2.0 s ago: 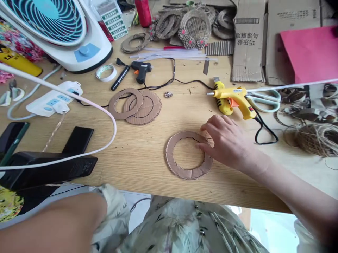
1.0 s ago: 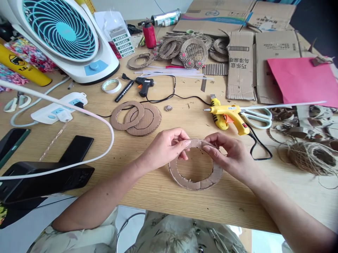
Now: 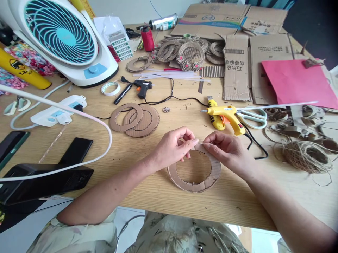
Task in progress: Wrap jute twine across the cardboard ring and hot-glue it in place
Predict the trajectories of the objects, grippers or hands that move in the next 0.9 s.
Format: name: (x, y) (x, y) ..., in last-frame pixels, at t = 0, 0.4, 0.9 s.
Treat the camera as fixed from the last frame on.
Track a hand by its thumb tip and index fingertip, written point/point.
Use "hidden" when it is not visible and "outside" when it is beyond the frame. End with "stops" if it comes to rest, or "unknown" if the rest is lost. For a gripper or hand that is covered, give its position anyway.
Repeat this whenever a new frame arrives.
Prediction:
cardboard ring: (194, 167) (193, 165) (189, 161)
strand of jute twine: (201, 143) (198, 141) (204, 135)
left hand: (199, 142)/(194, 144) (197, 138)/(190, 143) (190, 135)/(182, 141)
right hand: (203, 144)/(205, 148) (204, 145)/(205, 146) (218, 141)/(218, 139)

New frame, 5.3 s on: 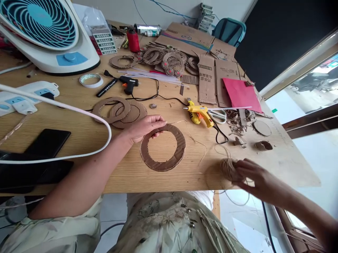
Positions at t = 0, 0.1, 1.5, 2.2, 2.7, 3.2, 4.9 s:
ball of jute twine: (229, 169) (235, 146) hidden (249, 145) stops
strand of jute twine: (182, 123) (182, 123) (196, 139) (193, 139) (187, 138) (178, 127) (191, 131)
left hand: (171, 124)/(163, 126) (171, 125)/(163, 127) (169, 122)/(163, 126) (162, 128)/(159, 132) (164, 127)/(161, 133) (172, 130)/(176, 121) (165, 123)/(163, 126)
right hand: (234, 177)/(239, 179) (234, 156)/(240, 157) unknown

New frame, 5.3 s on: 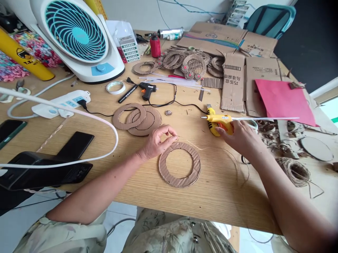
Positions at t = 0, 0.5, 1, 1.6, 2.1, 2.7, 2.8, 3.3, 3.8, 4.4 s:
cardboard ring: (180, 164) (180, 164) (180, 164) (194, 167) stops
yellow hot glue gun: (222, 122) (224, 121) (233, 118) (228, 122) (231, 122) (229, 123) (228, 122) (228, 123) (228, 122) (225, 125)
strand of jute twine: (202, 149) (198, 155) (199, 155) (201, 153) (197, 147) (196, 153) (195, 153) (198, 155) (198, 153) (198, 149)
left hand: (177, 137)/(175, 139) (179, 145)/(171, 145) (177, 155)/(169, 149) (188, 148)/(192, 139) (188, 135)/(188, 139) (192, 141)/(190, 141) (191, 140)/(192, 137) (186, 140)/(185, 141) (183, 133)/(188, 134) (188, 142)/(182, 146)
right hand: (217, 129)/(228, 128) (220, 129)/(231, 127) (228, 130)/(238, 126) (224, 134)/(235, 126) (226, 134)/(236, 126) (224, 135)/(234, 127) (224, 135)/(234, 127) (224, 135)/(233, 125) (224, 135)/(233, 125) (222, 138)/(229, 126)

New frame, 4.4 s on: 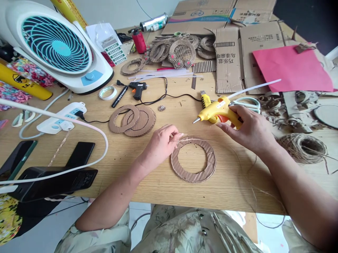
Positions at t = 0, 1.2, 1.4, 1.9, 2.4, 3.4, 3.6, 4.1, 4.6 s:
yellow hot glue gun: (220, 110) (206, 119) (205, 120) (205, 121) (205, 120) (205, 122) (205, 121) (200, 123) (206, 121)
strand of jute twine: (193, 141) (188, 146) stops
left hand: (182, 135)/(177, 140) (173, 145)/(172, 148) stops
right hand: (217, 125)/(225, 111) (212, 131)/(214, 116) (212, 132)/(212, 117) (212, 131)/(212, 118) (213, 131)/(213, 117) (215, 132)/(213, 118) (216, 131)/(213, 118) (211, 133)/(209, 119) (216, 130)/(214, 117)

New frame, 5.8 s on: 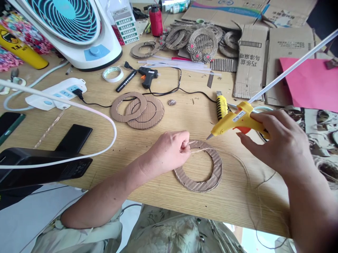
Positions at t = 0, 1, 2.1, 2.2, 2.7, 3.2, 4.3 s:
strand of jute twine: (201, 150) (197, 151) (203, 157) stops
left hand: (184, 147)/(185, 149) (185, 155)/(196, 147) (189, 155)/(193, 148) stops
right hand: (238, 133)/(249, 117) (201, 145)/(197, 144) (211, 150)/(206, 150) stops

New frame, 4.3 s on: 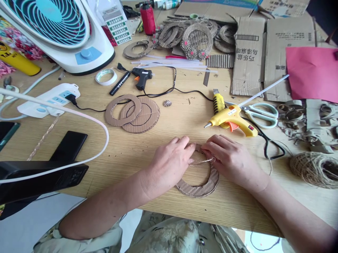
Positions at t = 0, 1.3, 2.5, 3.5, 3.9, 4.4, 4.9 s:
yellow hot glue gun: (231, 118) (231, 118) (231, 118) (231, 117) (234, 116) (225, 123) (221, 125)
strand of jute twine: (202, 161) (202, 160) (204, 151) (197, 140) (196, 168) (195, 165) (195, 165)
left hand: (189, 159)/(192, 149) (184, 154)/(192, 150) (179, 152)/(187, 149) (185, 145)/(196, 146) (186, 150)/(188, 147) (184, 150)/(185, 146) (184, 151)/(185, 146)
right hand: (207, 152)/(203, 152) (208, 152)/(202, 150) (217, 150)/(211, 149) (227, 131)/(237, 117) (231, 131)/(241, 115) (229, 137)/(237, 118) (227, 136)/(234, 121)

